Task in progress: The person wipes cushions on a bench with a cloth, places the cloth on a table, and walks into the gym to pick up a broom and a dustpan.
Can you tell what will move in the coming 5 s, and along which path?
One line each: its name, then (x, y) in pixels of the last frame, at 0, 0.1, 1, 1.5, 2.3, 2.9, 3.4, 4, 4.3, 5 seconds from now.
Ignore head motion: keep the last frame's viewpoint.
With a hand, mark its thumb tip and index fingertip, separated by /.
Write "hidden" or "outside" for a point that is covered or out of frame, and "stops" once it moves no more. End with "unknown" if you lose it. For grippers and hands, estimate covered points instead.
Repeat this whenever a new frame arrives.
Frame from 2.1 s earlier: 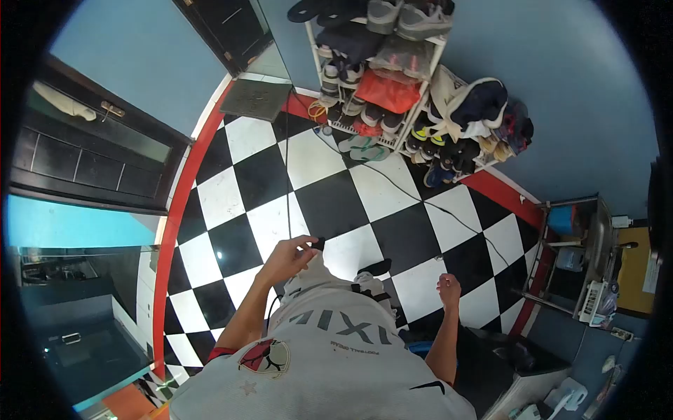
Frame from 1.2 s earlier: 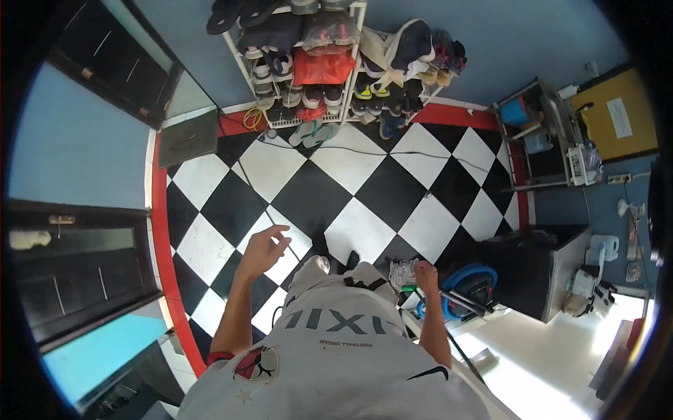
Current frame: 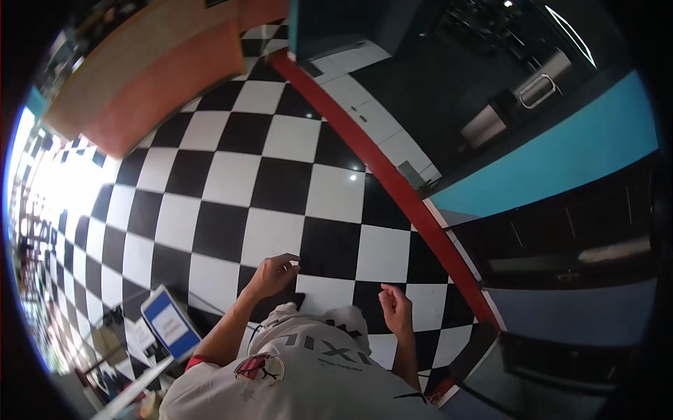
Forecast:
left hand: (297, 269)/(298, 261) (324, 236)/(324, 228) (401, 45)/(400, 46) (456, 28)/(455, 28) (470, 27)/(470, 28) (472, 31)/(470, 31) (501, 43)/(502, 44) (499, 40)/(498, 40) (517, 47)/(517, 47) (522, 54)/(522, 54)
right hand: (382, 295)/(383, 288) (400, 273)/(402, 268) (451, 63)/(450, 64) (473, 49)/(472, 50) (485, 45)/(485, 46) (493, 41)/(492, 42) (507, 55)/(506, 57) (511, 46)/(511, 46) (523, 60)/(523, 61) (534, 62)/(534, 62)

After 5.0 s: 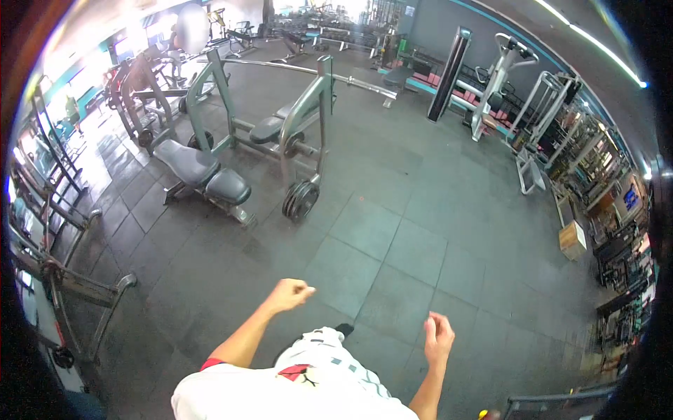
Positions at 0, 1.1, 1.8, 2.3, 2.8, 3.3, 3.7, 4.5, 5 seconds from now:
left hand: (313, 292)/(309, 294) (554, 185)/(552, 185) (595, 217)/(593, 218) (612, 249)/(611, 250) (623, 285)/(622, 286) (623, 304)/(622, 304) (627, 332)/(627, 331) unknown
right hand: (431, 321)/(431, 317) (573, 211)/(571, 212) (600, 232)/(599, 233) (615, 268)/(615, 269) (622, 300)/(621, 302) (624, 317)/(623, 318) unknown

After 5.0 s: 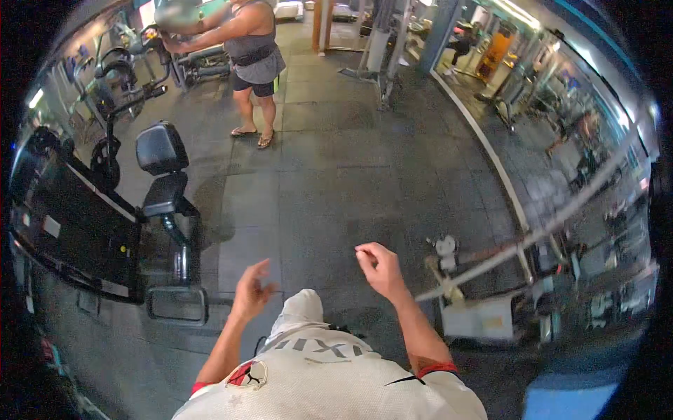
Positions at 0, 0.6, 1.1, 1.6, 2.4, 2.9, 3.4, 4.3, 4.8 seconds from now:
left hand: (273, 284)/(268, 263) (352, 70)/(348, 73) (305, 54)/(305, 56) (303, 13)/(302, 15) (276, 9)/(276, 11) (275, 0)/(275, 1) (253, 3)/(253, 4) (227, 6)/(227, 6) (220, 2)/(219, 2)
right hand: (360, 252)/(360, 249) (407, 119)/(407, 121) (332, 34)/(332, 35) (338, 29)/(338, 31) (300, 6)/(300, 6) (290, 3)/(290, 4) (270, 1)/(270, 1) (233, 0)/(233, 1) (233, 3)/(233, 4)

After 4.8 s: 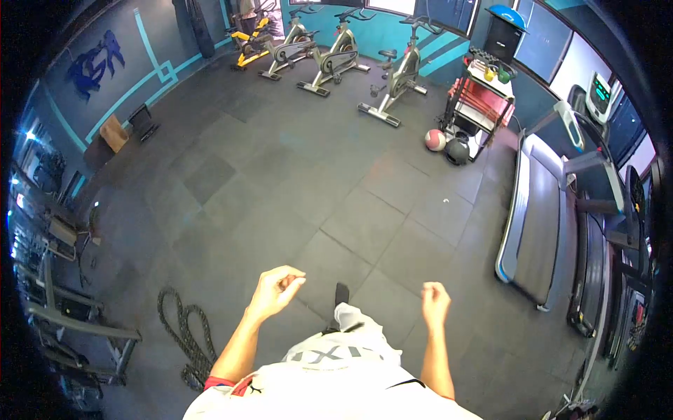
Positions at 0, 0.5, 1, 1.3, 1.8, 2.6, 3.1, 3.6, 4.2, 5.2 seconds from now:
left hand: (306, 277)/(295, 285) (263, 126)/(259, 132) (319, 48)/(313, 48) (316, 40)/(312, 41) (342, 18)/(338, 18) (364, 7)/(362, 5) (371, 7)/(369, 6) (358, 3)/(356, 1) outside outside
right hand: (428, 286)/(426, 288) (323, 88)/(324, 90) (365, 69)/(366, 72) (341, 30)/(341, 32) (372, 31)/(372, 33) (385, 5)/(386, 5) (392, 7)/(392, 7) (371, 6)/(370, 7) (347, 4)/(346, 5) (293, 9)/(293, 10)

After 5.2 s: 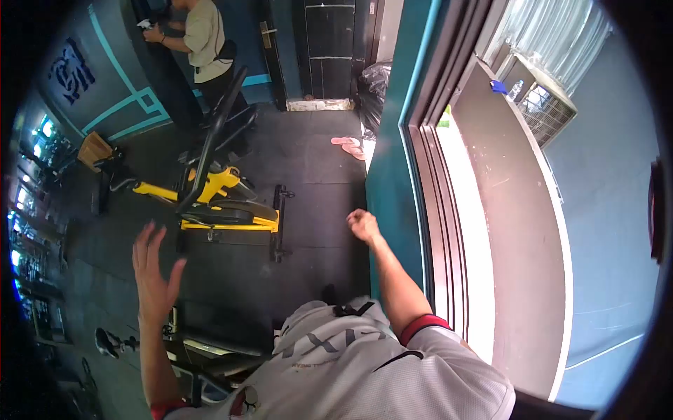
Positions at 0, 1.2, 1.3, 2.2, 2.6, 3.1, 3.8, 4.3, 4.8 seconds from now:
green broom: (444, 81) (444, 81) (444, 81) (444, 81) (444, 81) (444, 81) (460, 85) (466, 73) (446, 51)
green dustpan with orange handle: (445, 115) (445, 115) (445, 115) (445, 115) (434, 101) (434, 105) (456, 110) (477, 116) (443, 105)
left hand: (180, 261)/(162, 230) (336, 18)/(339, 13) (339, 14)/(342, 9) (434, 1)/outside (433, 4)/outside (446, 43)/(444, 39) (473, 65)/(473, 65) (457, 33)/(460, 34) (427, 5)/(431, 4)
right hand: (352, 218)/(350, 219) (400, 63)/(405, 65) (408, 65)/(414, 67) (459, 61)/(461, 63) (458, 56)/(459, 56) (460, 64)/(459, 67) (477, 75)/(477, 76) (477, 48)/(478, 49) (449, 16)/(450, 16)

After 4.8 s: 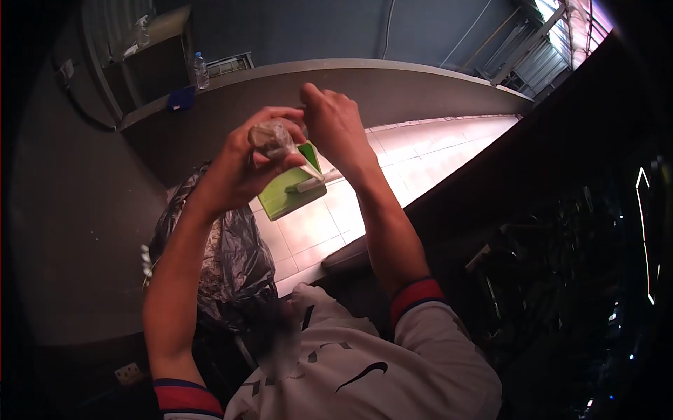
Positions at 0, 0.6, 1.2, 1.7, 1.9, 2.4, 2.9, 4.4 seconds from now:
green broom: (294, 160) (323, 219) (340, 235) (404, 329) (427, 361) (473, 337) (510, 255) (562, 349)
green dustpan with orange handle: (291, 187) (291, 215) (306, 212) (326, 305) (338, 329) (442, 324) (488, 266) (545, 329)
left hand: (303, 163)/(301, 143) (326, 205)/(327, 184) (320, 233)/(330, 215) (327, 279)/(329, 274) (337, 313)/(342, 310) (414, 315)/(417, 311) (473, 251)/(471, 250) (551, 316)/(549, 315)
right hand: (305, 105)/(309, 102) (321, 202)/(322, 190) (340, 230)/(334, 211) (431, 354)/(439, 344) (464, 378)/(471, 373) (497, 337)/(500, 339) (530, 247)/(532, 250) (577, 343)/(576, 344)

